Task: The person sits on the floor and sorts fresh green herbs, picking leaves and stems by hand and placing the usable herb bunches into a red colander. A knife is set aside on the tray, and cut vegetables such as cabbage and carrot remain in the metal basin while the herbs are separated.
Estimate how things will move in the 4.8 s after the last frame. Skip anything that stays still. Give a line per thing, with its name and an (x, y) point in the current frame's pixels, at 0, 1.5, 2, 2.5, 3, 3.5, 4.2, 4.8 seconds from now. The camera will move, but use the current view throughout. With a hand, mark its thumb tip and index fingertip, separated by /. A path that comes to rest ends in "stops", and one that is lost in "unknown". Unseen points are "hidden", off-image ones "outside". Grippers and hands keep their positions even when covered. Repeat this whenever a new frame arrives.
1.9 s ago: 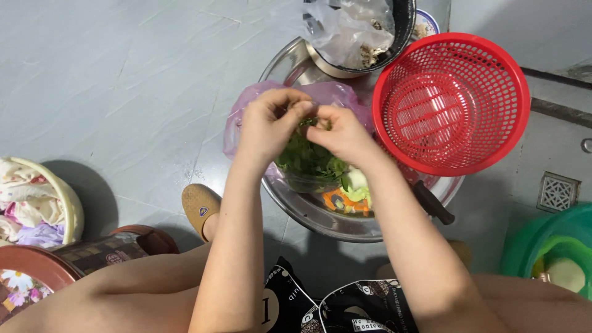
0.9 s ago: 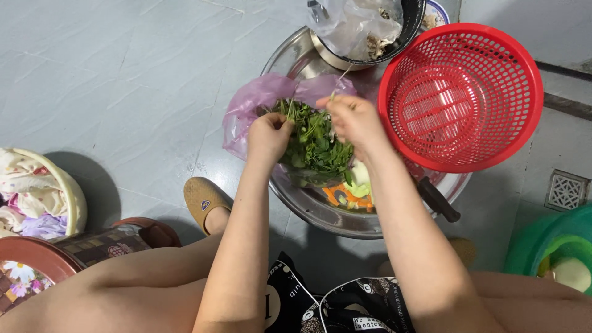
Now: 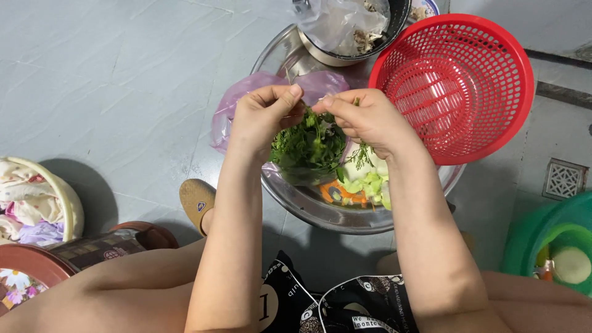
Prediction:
bunch of trimmed green herbs: (359, 143) (356, 140) (342, 128) (376, 125) (343, 153) (343, 156) (363, 137) (356, 152)
long-stemmed herb sprig: (310, 120) (323, 132) (314, 115) (300, 95) hidden hidden hidden hidden
yellow-green herb sprig with root: hidden hidden hidden hidden hidden (282, 102) (274, 89) (283, 84)
left hand: (295, 88)/(298, 99) (308, 101)/(311, 103) (304, 94)/(302, 104) (336, 115)/(327, 119) (293, 113)/(287, 108) (274, 81)/(277, 81) (246, 73)/(253, 81) (245, 66)/(255, 73)
right hand: (325, 101)/(315, 111) (324, 111)/(323, 111) (323, 125)/(325, 126) (372, 82)/(373, 86) (321, 126)/(318, 122) (309, 136)/(309, 118) (330, 115)/(330, 73) (324, 143)/(320, 120)

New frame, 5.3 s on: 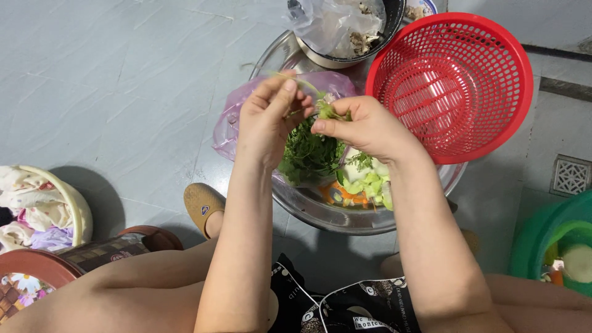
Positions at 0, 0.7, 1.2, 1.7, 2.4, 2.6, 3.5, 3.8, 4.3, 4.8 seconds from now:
bunch of trimmed green herbs: (357, 148) (371, 144) (388, 139) (362, 139) (379, 131) (362, 139) (354, 155) (358, 158) (344, 161) (341, 164)
yellow-green herb sprig with root: (310, 90) (305, 105) (292, 99) (300, 106) (322, 114) hidden hidden hidden hidden hidden
branched herb sprig: hidden hidden hidden hidden hidden hidden hidden hidden (287, 126) (281, 110)
left hand: (281, 81)/(287, 78) (298, 89)/(304, 90) (296, 92)/(302, 90) (307, 100)/(309, 106) (328, 114)/(320, 120) (295, 94)/(294, 92) (289, 118)/(283, 114) (288, 126)/(283, 121) (285, 122)/(277, 133) (268, 93)/(264, 84)
right hand: (316, 127)/(317, 128) (329, 129)/(333, 135) (349, 111)/(344, 116) (324, 113)/(323, 113) (373, 83)/(372, 86) (348, 104)/(344, 106) (338, 130)/(342, 113) (338, 128)/(336, 116) (311, 133)/(307, 128) (308, 147)/(305, 133)

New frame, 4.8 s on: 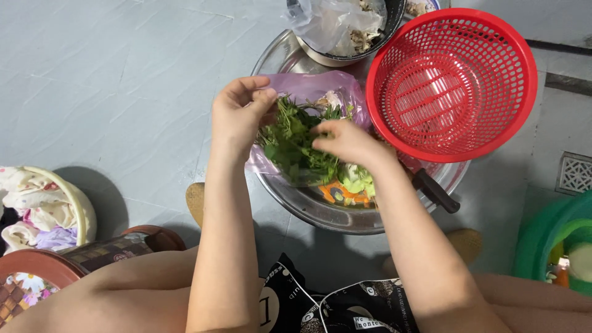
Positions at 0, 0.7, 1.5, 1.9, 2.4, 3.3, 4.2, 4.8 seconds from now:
bunch of trimmed green herbs: (348, 165) (368, 139) (379, 128) (366, 147) (359, 148) (374, 137) (388, 112) (360, 134)
branched herb sprig: (287, 111) (313, 117) (319, 124) (312, 122) (315, 122) (308, 107) (308, 112) hidden
left hand: (273, 94)/(269, 85) (291, 95)/(289, 79) (300, 105)/(304, 101) (301, 102)/(300, 97) (304, 105)/(304, 97) (290, 98)/(290, 86) (300, 107)/(302, 103) (287, 91)/(287, 78)
right hand: (314, 147)/(311, 133) (341, 102)/(333, 102) (356, 95)/(351, 90) (324, 125)/(317, 123) (318, 122)/(315, 124) (346, 100)/(345, 102) (386, 68)/(385, 69) (343, 96)/(340, 103)

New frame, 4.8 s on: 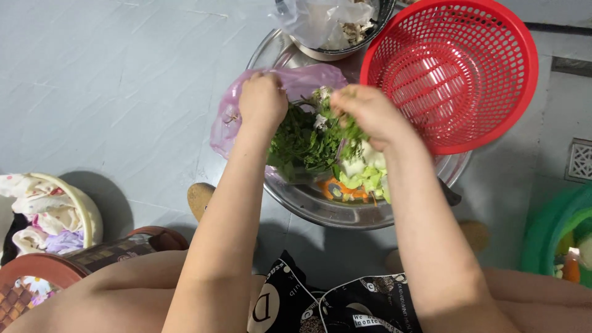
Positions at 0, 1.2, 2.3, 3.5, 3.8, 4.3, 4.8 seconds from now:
bunch of trimmed green herbs: (352, 131) (339, 172) (369, 144) (363, 143) (371, 146) (361, 148) (393, 103)
thin herb sprig: hidden hidden (317, 130) (308, 118) (305, 117) (292, 107) (297, 141)
left hand: (279, 91)/(278, 78) (263, 104)/(256, 105) (303, 114)/(304, 115) (297, 108)/(292, 99) (281, 98)/(272, 94) (275, 93)/(267, 90) (282, 113)/(282, 113)
right hand: (333, 94)/(331, 102) (305, 155)/(301, 152) (336, 111)/(333, 113) (331, 113)/(331, 116) (335, 109)/(330, 120) (326, 131)/(329, 132) (397, 67)/(397, 67)

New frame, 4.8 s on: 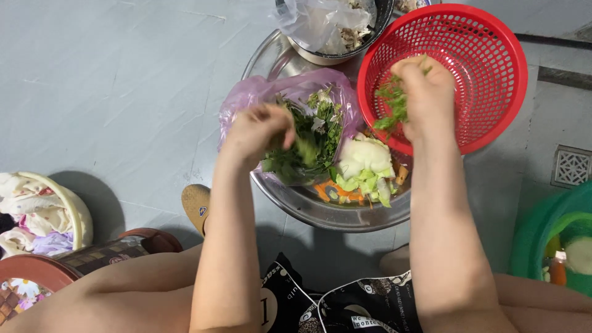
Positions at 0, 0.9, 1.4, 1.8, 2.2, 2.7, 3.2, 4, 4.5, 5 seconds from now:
bunch of trimmed green herbs: (393, 104) (345, 139) (345, 157) (351, 162) (347, 158) (349, 146) (350, 141) (360, 137) (344, 135) (362, 120)
leafy herb sprig: hidden hidden hidden hidden (278, 119) (302, 130) (311, 116) (306, 109) (312, 109) (314, 110)
left hand: (283, 113)/(283, 112) (287, 100)/(272, 100) (292, 117)/(280, 106) (286, 118)/(281, 114) (273, 114)/(276, 118) (290, 104)/(292, 97) (290, 89)/(286, 87) (299, 91)/(302, 99) (308, 92)/(308, 102) (307, 97)/(310, 102)
right hand: (397, 69)/(397, 68) (331, 113)/(332, 120) (335, 129)/(332, 118) (336, 128)/(334, 118) (330, 129)/(320, 121) (330, 115)/(324, 116) (323, 127)/(324, 129) (329, 111)/(326, 114) (325, 116)/(326, 120) (360, 84)/(357, 89)

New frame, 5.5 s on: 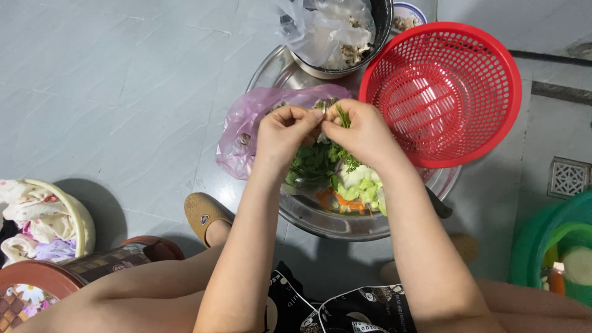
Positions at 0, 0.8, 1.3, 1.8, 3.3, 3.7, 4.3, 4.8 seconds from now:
bunch of trimmed green herbs: (346, 143) (372, 137) (350, 150) (335, 161) (358, 133) (347, 142) (369, 127) (370, 133)
leafy herb sprig: hidden hidden hidden (280, 124) (306, 143) (308, 142) hidden hidden
left hand: (316, 112)/(314, 121) (267, 104)/(265, 97) (271, 117)/(265, 114) (262, 89)/(263, 95) (292, 105)/(297, 102) (290, 103)/(295, 100) (295, 104)/(298, 110) (264, 103)/(266, 100)
right hand: (322, 125)/(327, 126) (374, 102)/(373, 109) (338, 122)/(338, 122) (315, 142)/(311, 135) (343, 84)/(333, 86) (312, 122)/(310, 122) (357, 94)/(359, 95) (360, 96)/(361, 99)

